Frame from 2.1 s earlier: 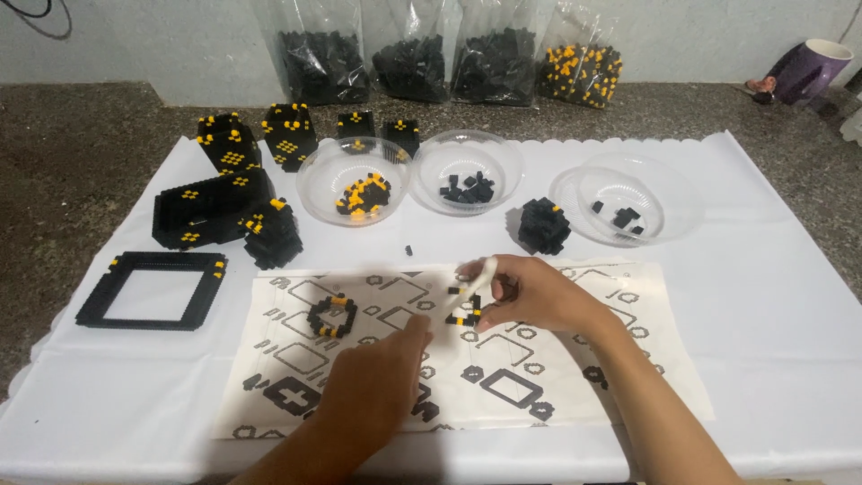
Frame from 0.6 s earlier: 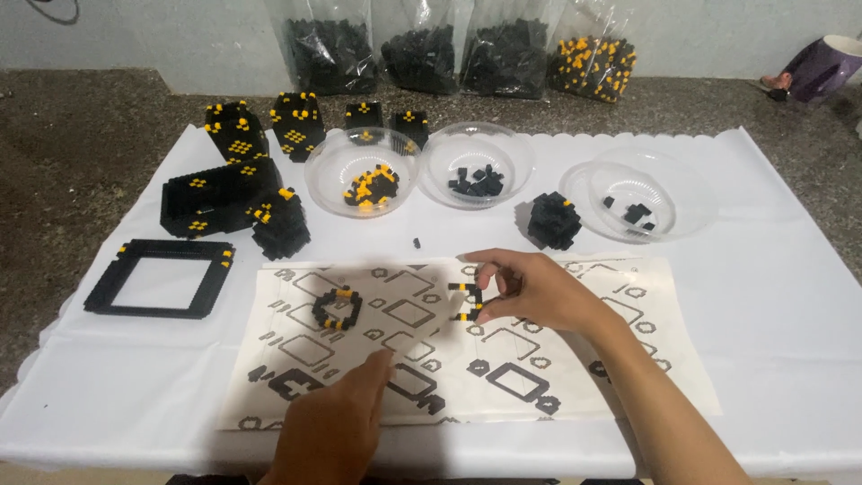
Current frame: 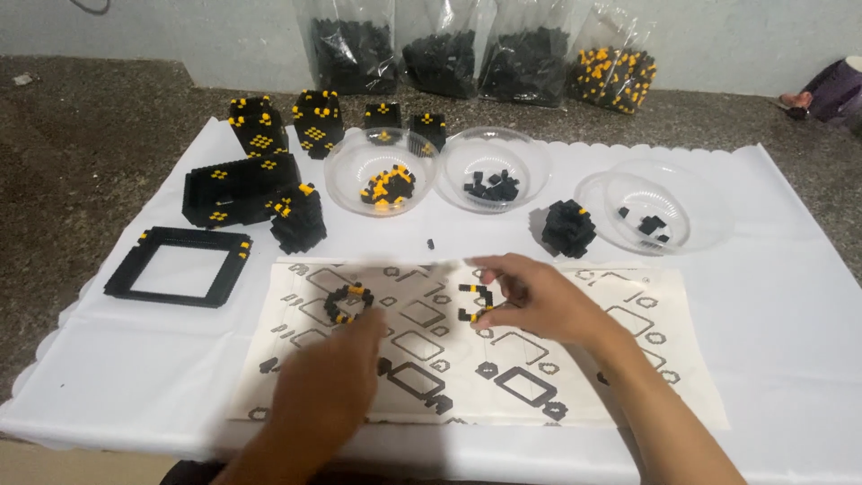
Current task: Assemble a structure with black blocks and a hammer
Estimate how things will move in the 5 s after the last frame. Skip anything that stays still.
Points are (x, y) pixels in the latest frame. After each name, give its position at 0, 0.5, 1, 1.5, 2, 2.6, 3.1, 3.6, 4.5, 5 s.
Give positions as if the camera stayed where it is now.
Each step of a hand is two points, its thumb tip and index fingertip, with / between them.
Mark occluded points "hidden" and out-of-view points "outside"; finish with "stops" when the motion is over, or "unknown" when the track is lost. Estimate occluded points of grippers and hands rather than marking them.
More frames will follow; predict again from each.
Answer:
small white hammer: (415, 292) (406, 271) (397, 249) stops
U-shaped black and yellow block assembly: (478, 302) (504, 275) (525, 247) (532, 230) (543, 219) (541, 221) (548, 221) (540, 216) (530, 228) (519, 236)
tiny black block: (431, 244) (431, 244) (502, 258) (466, 249) (436, 242) (436, 235) (446, 222) (464, 224) (475, 231) (484, 242)
left hand: (374, 341)/(375, 338) (429, 257)/(407, 260) (506, 266)/(497, 247) (476, 241)/(470, 227) (437, 242)/(432, 231) (436, 241)/(442, 225) (459, 227)/(451, 209) (461, 222)/(461, 213) (474, 237)/(475, 221) (481, 244)/(484, 240)
right hand: (479, 328)/(467, 266) (505, 304)/(502, 241) (519, 271)/(531, 219) (520, 247)/(519, 235) (537, 232)/(533, 226) (532, 238)/(533, 226) (550, 225)/(544, 217) (542, 225)/(533, 224) (519, 244)/(518, 232) (506, 256)/(504, 238)

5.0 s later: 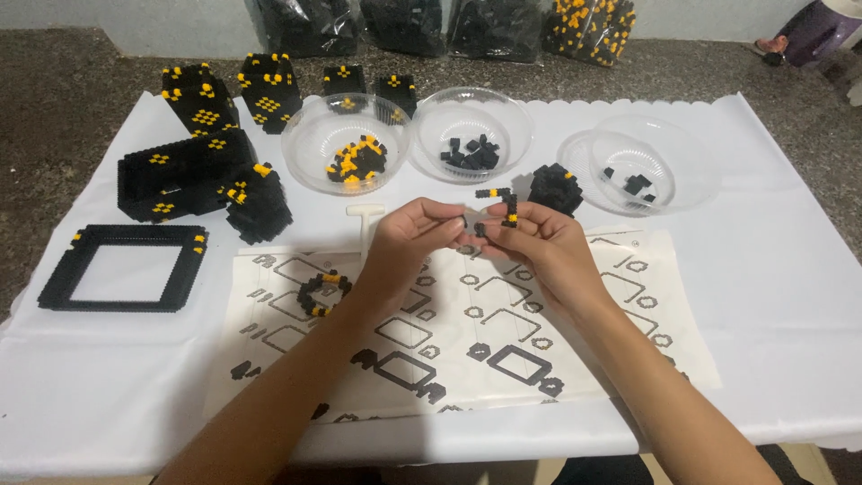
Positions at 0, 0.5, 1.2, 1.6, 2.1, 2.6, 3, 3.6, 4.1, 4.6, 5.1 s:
left hand: (460, 222)/(462, 217) (467, 236)/(463, 223) stops

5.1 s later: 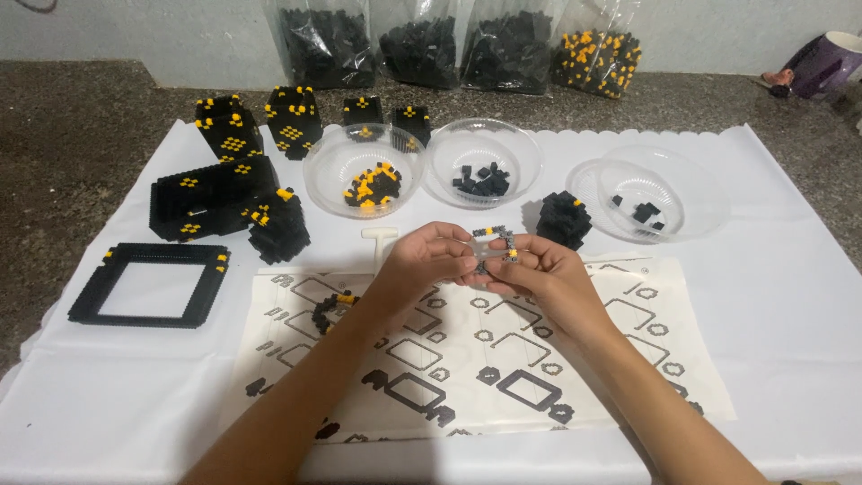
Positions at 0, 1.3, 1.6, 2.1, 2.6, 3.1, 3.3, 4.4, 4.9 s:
small white hammer: (379, 255) (384, 239) (420, 252) (459, 300) (462, 267) (446, 270) (453, 283) (447, 275) (450, 275)
U-shaped black and yellow block assembly: (498, 247) (482, 290) (482, 298) (482, 301) (482, 294) (484, 289) stops
left hand: (472, 265)/(471, 240) (376, 258)/(360, 230) (410, 261)/(413, 254) (438, 324)/(453, 295) (444, 268)/(458, 263) (440, 276)/(441, 273) (443, 287)/(441, 284) stops
right hand: (489, 269)/(484, 248) (493, 284)/(490, 268) (492, 290)/(492, 278) (490, 286)/(494, 283) (492, 286)/(496, 270) (479, 306)/(478, 255) (475, 307)/(476, 250) stops

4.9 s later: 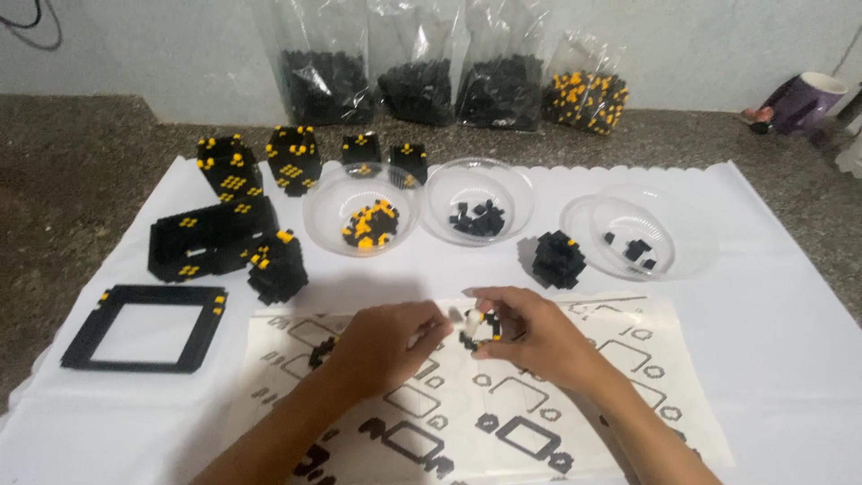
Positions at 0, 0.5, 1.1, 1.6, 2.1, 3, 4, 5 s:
small white hammer: (454, 326) (449, 327) (446, 300) (442, 315) (445, 321) (442, 330) (441, 325) (440, 318)
left hand: (442, 328)/(440, 330) (444, 335)/(440, 330) (435, 309)/(435, 296) (439, 321)/(436, 311) (437, 332)/(441, 327) (441, 334)/(424, 339) (433, 329)/(437, 323) (432, 326)/(441, 314)

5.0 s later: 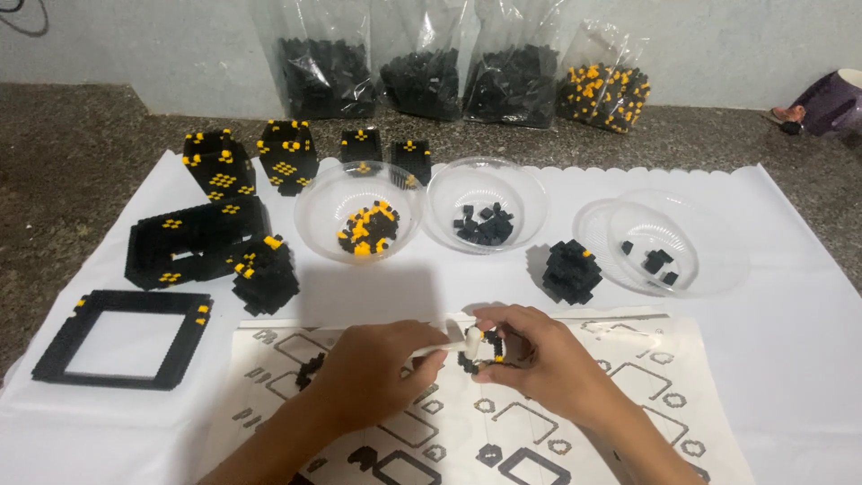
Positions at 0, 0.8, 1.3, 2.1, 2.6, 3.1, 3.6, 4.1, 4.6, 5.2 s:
small white hammer: (446, 348) (451, 352) (447, 357) (446, 355) (443, 363) (446, 360) (449, 355) (450, 364) (473, 363) (448, 334)
left hand: (437, 357)/(446, 343) (437, 362)/(445, 347) (436, 362)/(441, 352) (436, 361)/(439, 351) (442, 366)/(434, 362) (444, 359)/(444, 354) (448, 352)/(423, 371) (451, 364)/(470, 359) (457, 361)/(485, 341) (441, 337)/(455, 320)

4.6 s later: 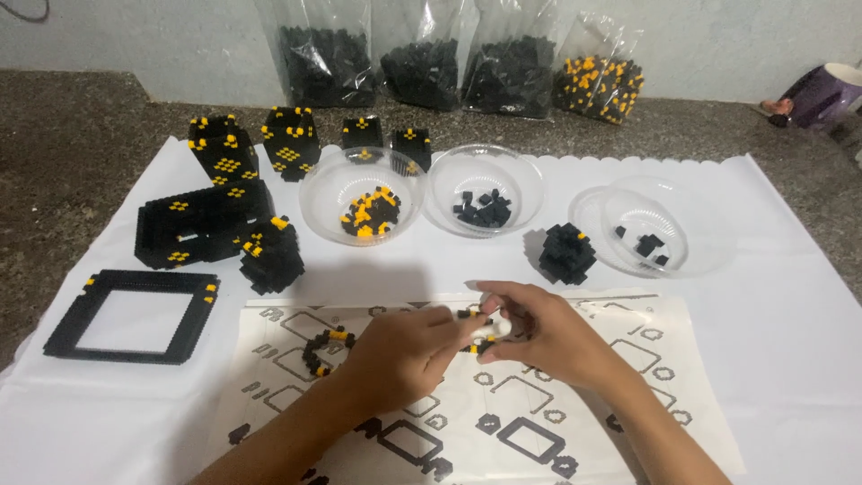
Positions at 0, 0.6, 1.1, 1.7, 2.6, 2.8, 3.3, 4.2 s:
small white hammer: (478, 331) (454, 306) (436, 291) (437, 294) (437, 294) (437, 294) (437, 294) hidden
U-shaped black and yellow block assembly: (481, 337) (474, 332) (475, 328) (487, 289) (435, 267) (436, 271) (470, 273) (463, 269)
left hand: (459, 339)/(486, 319) (443, 316)/(457, 300) (428, 303)/(438, 284) (462, 318)/(467, 298) (406, 258)/(417, 263) (407, 260)/(416, 264) (446, 261)/(452, 263) (437, 262)/(446, 263)
right hand: (480, 362)/(468, 289) (480, 361)/(472, 285) (483, 355)/(470, 285) (496, 308)/(500, 274) (504, 280)/(500, 275) (482, 273)/(473, 269) (469, 291)/(464, 277) (468, 296)/(471, 261)

